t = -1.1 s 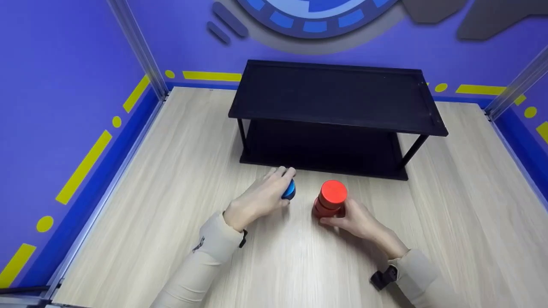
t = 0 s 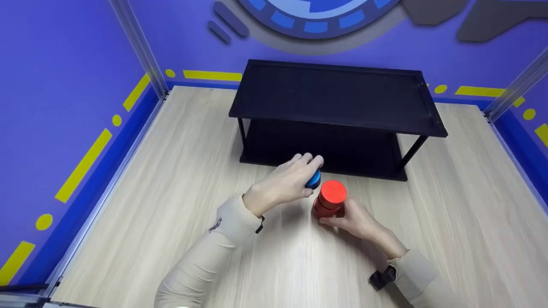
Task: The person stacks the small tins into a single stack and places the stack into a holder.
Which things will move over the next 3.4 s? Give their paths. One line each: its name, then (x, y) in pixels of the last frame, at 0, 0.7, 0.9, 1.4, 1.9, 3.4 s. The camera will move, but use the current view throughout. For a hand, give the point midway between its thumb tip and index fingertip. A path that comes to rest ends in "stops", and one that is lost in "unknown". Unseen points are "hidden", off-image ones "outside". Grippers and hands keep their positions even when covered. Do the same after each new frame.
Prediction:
small blue-lidded tin: (313, 179) (336, 178) (340, 181) (344, 187) (344, 187) (339, 185)
left hand: (319, 183) (342, 183) (346, 187) (353, 190) (351, 192) (340, 188)

